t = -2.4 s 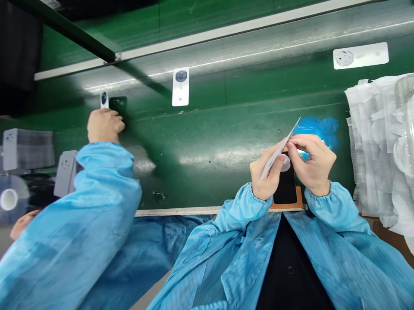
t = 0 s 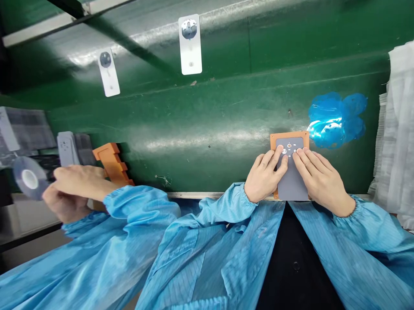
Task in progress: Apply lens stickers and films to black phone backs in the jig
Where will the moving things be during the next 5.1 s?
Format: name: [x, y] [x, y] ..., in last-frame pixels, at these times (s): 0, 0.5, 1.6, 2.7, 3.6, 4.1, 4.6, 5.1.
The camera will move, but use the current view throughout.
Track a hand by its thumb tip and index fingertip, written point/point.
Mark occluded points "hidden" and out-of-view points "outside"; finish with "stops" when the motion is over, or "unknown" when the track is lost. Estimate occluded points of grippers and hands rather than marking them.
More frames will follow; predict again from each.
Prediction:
white phone back: [292, 169] [291, 168] [291, 166] [344, 155] [384, 1] stops
white phone back: [190, 45] [190, 45] [190, 45] [190, 45] [227, 30] [226, 26] [251, 153] [237, 147]
round white lens cover: hidden hidden hidden hidden hidden outside outside [293, 149]
left hand: [278, 169]/[286, 158] [277, 167]/[291, 155] [277, 175]/[286, 160] [318, 169]/[311, 167] [244, 50]/[217, 23] [214, 22]/[210, 2] [242, 137]/[245, 134] [220, 136]/[224, 126]
right hand: [303, 171]/[291, 153] [304, 173]/[290, 155] [305, 175]/[291, 156] [338, 159]/[335, 156] outside outside outside [297, 158]/[287, 156]

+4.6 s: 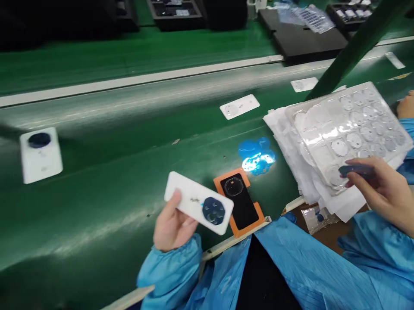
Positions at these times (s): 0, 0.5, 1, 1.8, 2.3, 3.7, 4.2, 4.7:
white phone back: [199, 202] [178, 205] [182, 197] [222, 201] [213, 192] [205, 189] [240, 202] [242, 201]
round white lens cover: [354, 170] [233, 184] [232, 182] [227, 187] [222, 192] [222, 192] hidden hidden
left hand: [185, 192]/[187, 188] [160, 200]/[163, 189] [173, 194]/[182, 190] [222, 197]/[229, 200] [220, 195]/[226, 182] [206, 205]/[210, 186] [234, 209]/[240, 195] [231, 202]/[233, 193]
right hand: [341, 177]/[341, 164] [242, 189]/[233, 191] [239, 195]/[233, 196] [232, 209]/[232, 204] [230, 182]/[228, 182] [267, 150]/[268, 154] [255, 196]/[240, 198] [249, 193]/[233, 184]

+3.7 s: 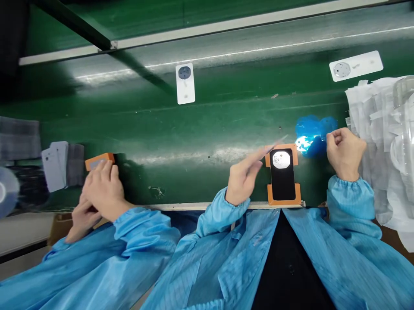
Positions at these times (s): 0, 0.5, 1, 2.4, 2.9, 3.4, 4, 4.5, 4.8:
white phone back: [267, 151] [286, 177] [285, 177] [294, 178] [315, 170] [332, 163] [331, 64] [340, 72] [340, 72]
white phone back: [185, 83] [185, 83] [185, 83] [185, 83] [185, 83] [185, 83] [185, 83] [227, 67] [246, 61]
left hand: [261, 166]/[267, 151] [275, 181]/[286, 170] [273, 173]/[276, 166] [276, 176]/[274, 156] [309, 179]/[308, 177] [302, 172]/[294, 172] [256, 104]/[244, 94] unknown
right hand: [330, 135]/[328, 140] [300, 178]/[286, 173] [293, 172]/[280, 158] [301, 181]/[293, 171] [314, 167]/[316, 161] [303, 170]/[301, 163] [288, 102]/[285, 105] [411, 228]/[401, 207] outside

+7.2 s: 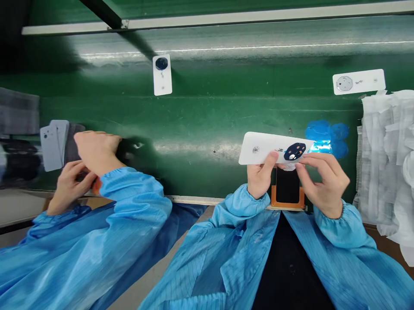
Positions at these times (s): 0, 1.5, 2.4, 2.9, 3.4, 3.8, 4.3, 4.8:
white phone back: [276, 149] [292, 154] [298, 150] [301, 155] [260, 137] [297, 179] [292, 179] [291, 177]
left hand: [277, 153]/[279, 148] [291, 160]/[293, 149] [292, 161]/[296, 147] [295, 167]/[298, 147] [255, 143]/[257, 130] [284, 184]/[299, 174] [280, 173]/[287, 168] [276, 184]/[284, 175]
right hand: [302, 164]/[301, 162] [300, 151]/[297, 151] [303, 149]/[300, 152] [303, 149]/[300, 152] [333, 148]/[335, 151] [312, 182]/[302, 171] [298, 175]/[288, 162] [300, 185]/[290, 167]

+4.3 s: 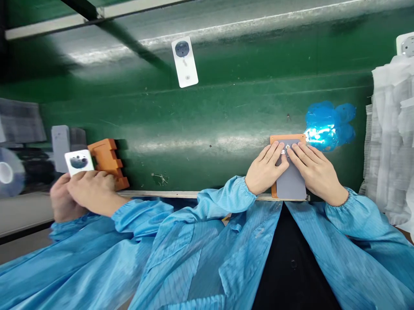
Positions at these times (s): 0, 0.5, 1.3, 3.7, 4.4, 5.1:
white phone back: [290, 170] [289, 168] [323, 170] [348, 11] stops
white phone back: [184, 61] [184, 61] [184, 61] [212, 6] [212, 129] [273, 140]
left hand: [279, 164]/[286, 157] [275, 175]/[284, 165] [305, 175]/[303, 174] [220, 10]/[210, 17] [206, 122]/[204, 110] [267, 147]/[283, 138]
right hand: [299, 164]/[286, 151] [301, 175]/[289, 157] [334, 160]/[320, 153] unknown

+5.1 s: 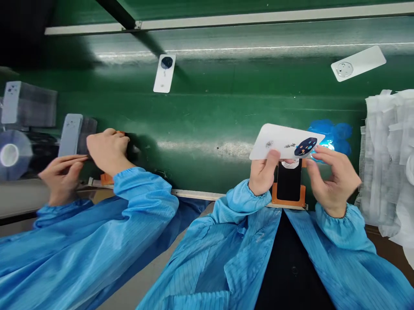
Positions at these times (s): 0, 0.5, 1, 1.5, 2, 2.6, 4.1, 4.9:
white phone back: [287, 143] [292, 151] [280, 144] [293, 151] [297, 151] [263, 139] [292, 173] [330, 172]
left hand: [277, 151]/[289, 146] [288, 157]/[294, 152] [274, 149]/[274, 134] [290, 161]/[295, 152] [292, 163]/[300, 147] [257, 144]/[259, 131] [277, 180]/[286, 173] [316, 179]/[316, 177]
right hand: [310, 162]/[311, 156] [304, 151]/[302, 147] [287, 158]/[285, 148] [302, 149]/[299, 149] [304, 149]/[300, 149] [335, 143]/[336, 154] [301, 184]/[291, 164] [333, 168]/[331, 164]

